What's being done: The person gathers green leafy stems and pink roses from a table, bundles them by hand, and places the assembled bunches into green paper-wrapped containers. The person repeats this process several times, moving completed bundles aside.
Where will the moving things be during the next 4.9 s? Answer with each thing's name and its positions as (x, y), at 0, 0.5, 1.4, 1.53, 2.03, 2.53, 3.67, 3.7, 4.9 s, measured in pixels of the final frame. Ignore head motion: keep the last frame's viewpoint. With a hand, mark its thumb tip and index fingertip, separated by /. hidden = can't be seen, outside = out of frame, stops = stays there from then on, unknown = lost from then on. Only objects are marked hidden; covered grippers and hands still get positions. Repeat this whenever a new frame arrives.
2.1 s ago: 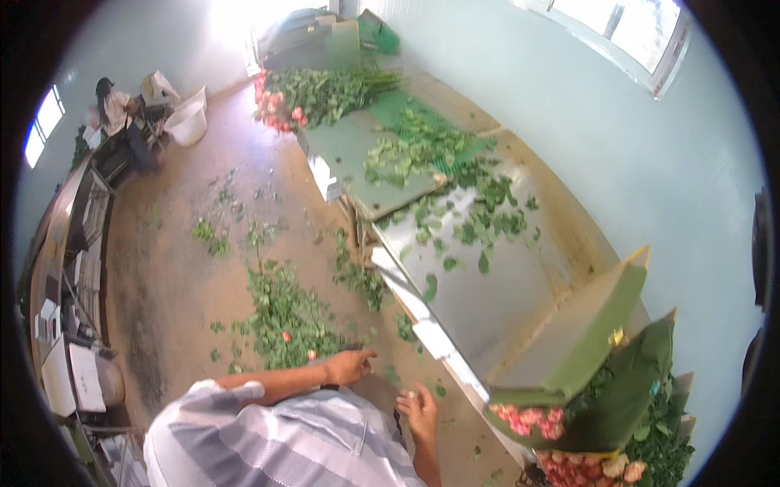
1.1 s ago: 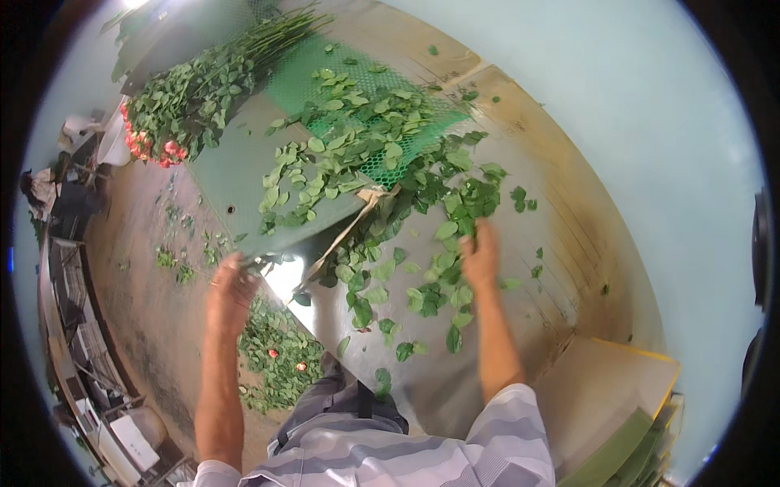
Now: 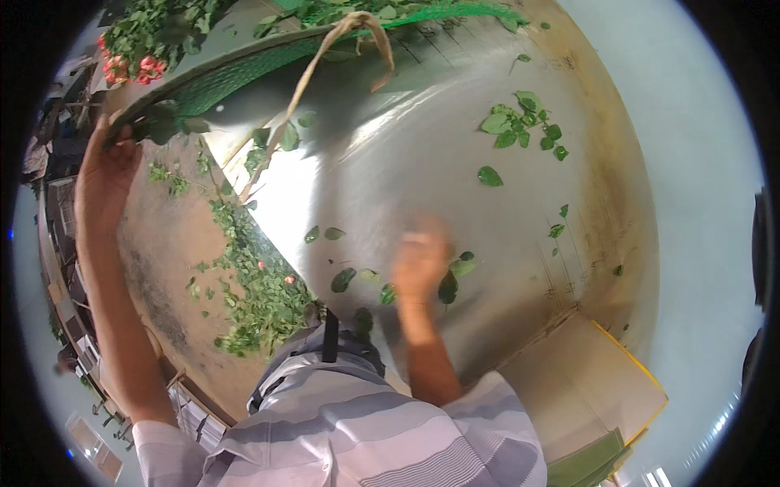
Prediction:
green canvas and mesh wrap: (299, 43) (306, 54) (301, 8) stops
bunch of pink roses: (156, 30) (156, 30) (156, 30) (156, 30) (156, 30) (190, 9) (207, 16) (209, 16) (226, 57)
left hand: (106, 127)/(120, 115) (234, 214)/(244, 190) (191, 240)/(198, 233) (175, 208)/(183, 200) (91, 79)/(96, 62) outside outside/(197, 2) (186, 3)/(199, 1) outside
right hand: (407, 245)/(413, 226) (298, 305)/(296, 287) (231, 168)/(239, 166) (222, 117)/(228, 126) (205, 31)/(232, 34) (191, 18)/(231, 26) (195, 21)/(204, 32) (197, 22)/(206, 33) (265, 42)/(286, 58)

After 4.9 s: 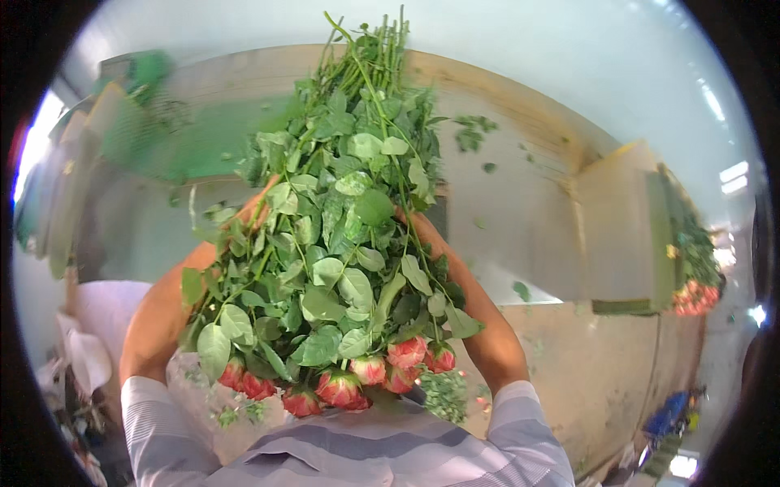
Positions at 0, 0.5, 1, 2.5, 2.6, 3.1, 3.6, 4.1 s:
green canvas and mesh wrap: (201, 177) (201, 177) (201, 177) (236, 213) (226, 257) (235, 430) outside outside
bunch of pink roses: (341, 237) (495, 222) (519, 218) stops
left hand: (280, 175)/(296, 176) (478, 159)/(464, 169) (506, 181)/(490, 211) (93, 229)/(89, 222) (86, 256)/(81, 244) (106, 396)/(103, 384) (207, 469)/(215, 470) (229, 430)/(229, 424)
right hand: (390, 208)/(380, 217) (561, 222)/(540, 220) (582, 216)/(564, 219) (397, 313)/(410, 306) (386, 353)/(400, 347) (355, 480)/(360, 482) outside outside

